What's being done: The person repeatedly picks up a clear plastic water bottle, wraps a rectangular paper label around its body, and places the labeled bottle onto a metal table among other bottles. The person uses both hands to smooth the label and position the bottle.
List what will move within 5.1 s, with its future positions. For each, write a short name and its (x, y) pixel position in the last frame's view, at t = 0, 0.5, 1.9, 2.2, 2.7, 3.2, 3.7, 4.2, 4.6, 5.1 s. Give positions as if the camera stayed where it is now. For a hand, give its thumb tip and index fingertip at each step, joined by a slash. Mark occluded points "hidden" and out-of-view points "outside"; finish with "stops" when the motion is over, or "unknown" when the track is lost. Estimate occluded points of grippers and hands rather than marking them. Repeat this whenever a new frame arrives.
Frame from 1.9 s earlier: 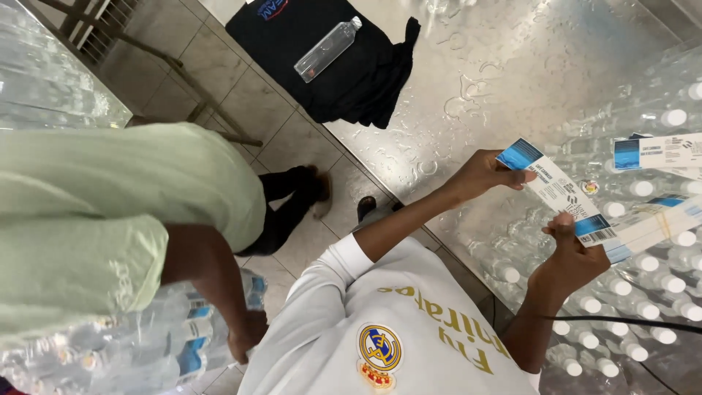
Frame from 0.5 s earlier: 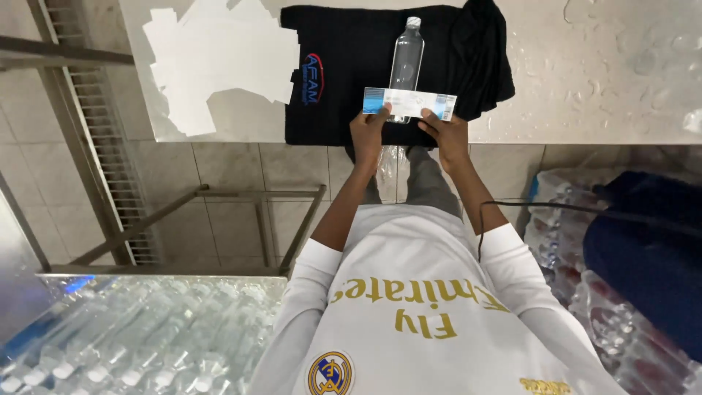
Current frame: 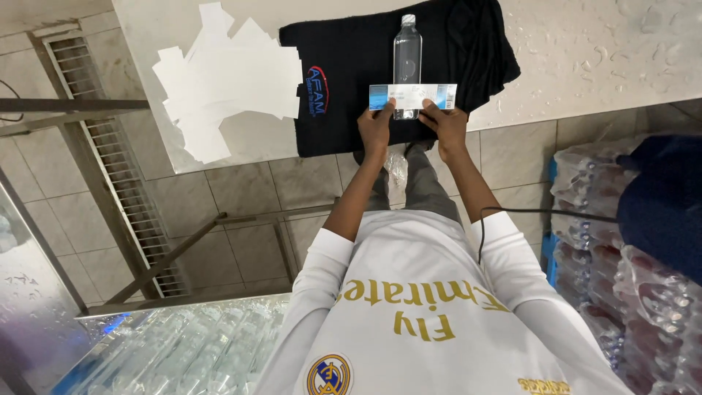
clear plastic water bottle: (407, 66) (407, 66) (404, 59) (382, 75) (437, 51) outside (537, 11) outside outside outside
blue and white label: (411, 97) (409, 97) (420, 90) (424, 81) (467, 63) (508, 24) (489, 37) outside outside outside
left hand: (396, 100)/(391, 99) (394, 99)/(389, 99) (349, 109)/(355, 107) (372, 45)/(360, 39) (459, 13)/(423, 22) (608, 0)/outside (500, 48)/(480, 5) (373, 108)/(352, 94) (353, 88)/(341, 76) (582, 22)/(586, 7)
right hand: (424, 100)/(428, 106) (421, 99)/(425, 105) (418, 103)/(438, 83) (430, 103)/(439, 63) (464, 63)/(462, 31) (506, 46)/(536, 4) (496, 36)/(521, 9) outside outside outside

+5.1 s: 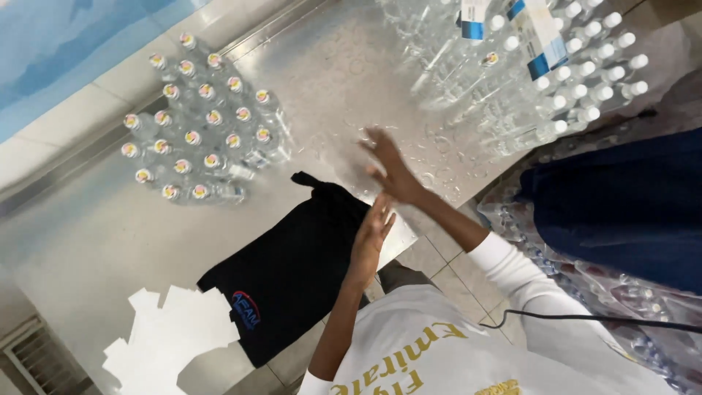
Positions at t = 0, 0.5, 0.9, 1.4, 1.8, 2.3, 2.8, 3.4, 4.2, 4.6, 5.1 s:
clear plastic water bottle: (469, 79) (469, 79) (469, 79) (469, 79) (469, 79) (458, 87) (334, 241) (264, 308) stops
blue and white label: hidden (474, 5) (474, 6) (384, 146) (361, 200) (324, 261) (285, 320) (236, 388) (287, 304) (294, 287) (303, 286)
left hand: (376, 218)/(381, 193) (358, 228)/(356, 223) (367, 199)/(370, 195) (378, 169)/(371, 158) (345, 202)/(343, 198) (308, 269)/(318, 266) (269, 324)/(271, 319) outside/(224, 389) (271, 311)/(276, 306) (284, 294)/(287, 287) (289, 297)/(289, 287)
right hand: (364, 169)/(356, 141) (474, 37)/(469, 34) (472, 36)/(471, 34) (424, 165)/(421, 159) (462, 91)/(490, 73) (446, 87)/(475, 72) (328, 230)/(343, 208) (278, 284)/(287, 257) (318, 241)/(321, 228) (319, 270)/(312, 266) (306, 297)/(292, 269)

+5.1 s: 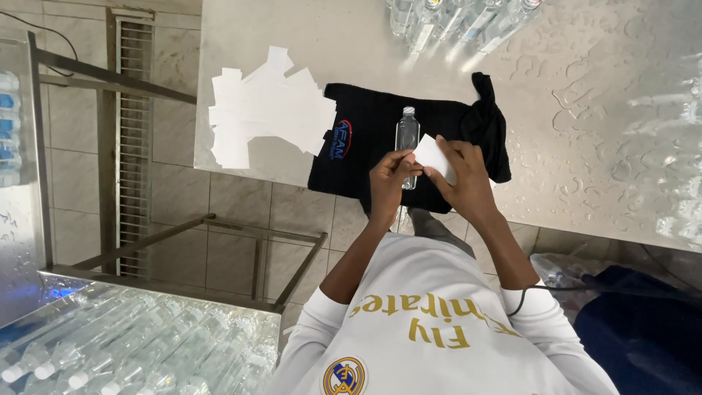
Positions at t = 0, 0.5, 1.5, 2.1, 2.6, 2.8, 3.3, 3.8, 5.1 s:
blue and white label: (434, 159) (439, 166) (437, 169) (421, 178) (447, 139) (464, 130) (402, 156) (416, 170) (406, 173)
white backing paper strip: hidden hidden hidden hidden (311, 109) (290, 109) stops
left hand: (410, 158)/(413, 151) (432, 165)/(423, 154) (431, 159)/(433, 151) (417, 167)/(428, 155) (269, 111)/(279, 104) (272, 95)/(250, 99) (395, 155)/(393, 152) (405, 172)/(402, 173) (397, 178)/(392, 185)
right hand: (426, 170)/(439, 139) (437, 164)/(433, 151) (444, 160)/(443, 155) (422, 173)/(421, 168) (493, 139)/(495, 139) (483, 146)/(483, 142) (436, 190)/(441, 167) (427, 173)/(426, 182) (415, 174)/(419, 176)

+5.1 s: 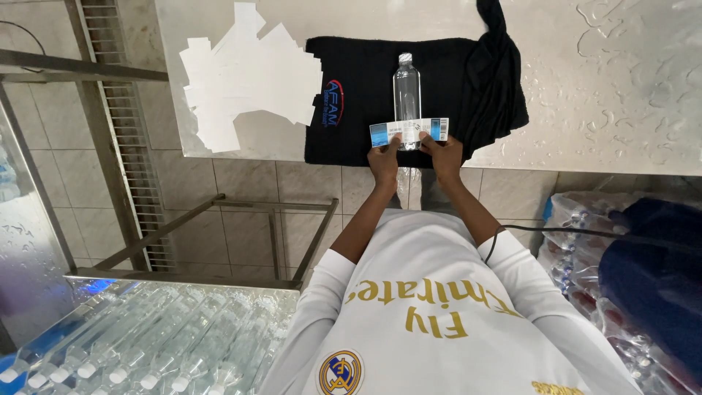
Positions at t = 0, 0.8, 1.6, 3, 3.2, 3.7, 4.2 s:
clear plastic water bottle: (407, 101) (412, 97) (417, 116) (476, 75) (487, 8) outside outside
blue and white label: (409, 132) (431, 128) (437, 151) (443, 93) (465, 22) outside outside
left hand: (400, 137)/(395, 146) (373, 124)/(357, 99) (440, 109)/(418, 90) (437, 122)/(418, 94) (386, 135)/(370, 112) (407, 144)/(403, 125) (562, 116)/(557, 108)
right hand: (418, 132)/(423, 133) (433, 145)/(450, 111) (435, 141)/(437, 111) (456, 100)/(472, 72) (459, 22)/outside (439, 0)/outside outside

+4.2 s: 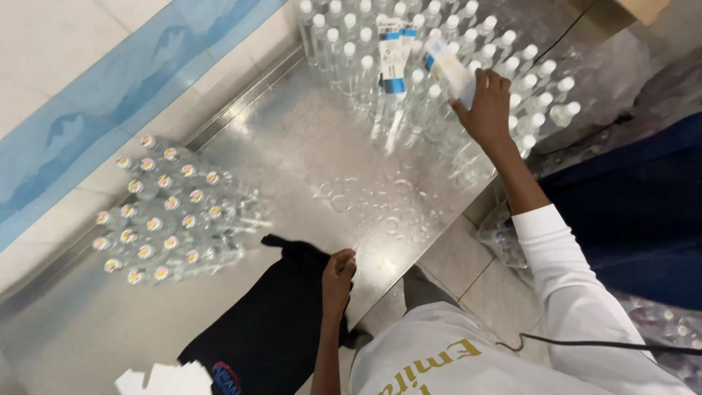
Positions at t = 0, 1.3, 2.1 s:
banded stack of labels: (452, 68) (420, 284) (427, 300)
left hand: (353, 259)/(352, 252) (386, 254)/(393, 232) (395, 275)/(398, 242)
right hand: (451, 99)/(478, 70) (413, 276)/(405, 296) (422, 290)/(410, 290)

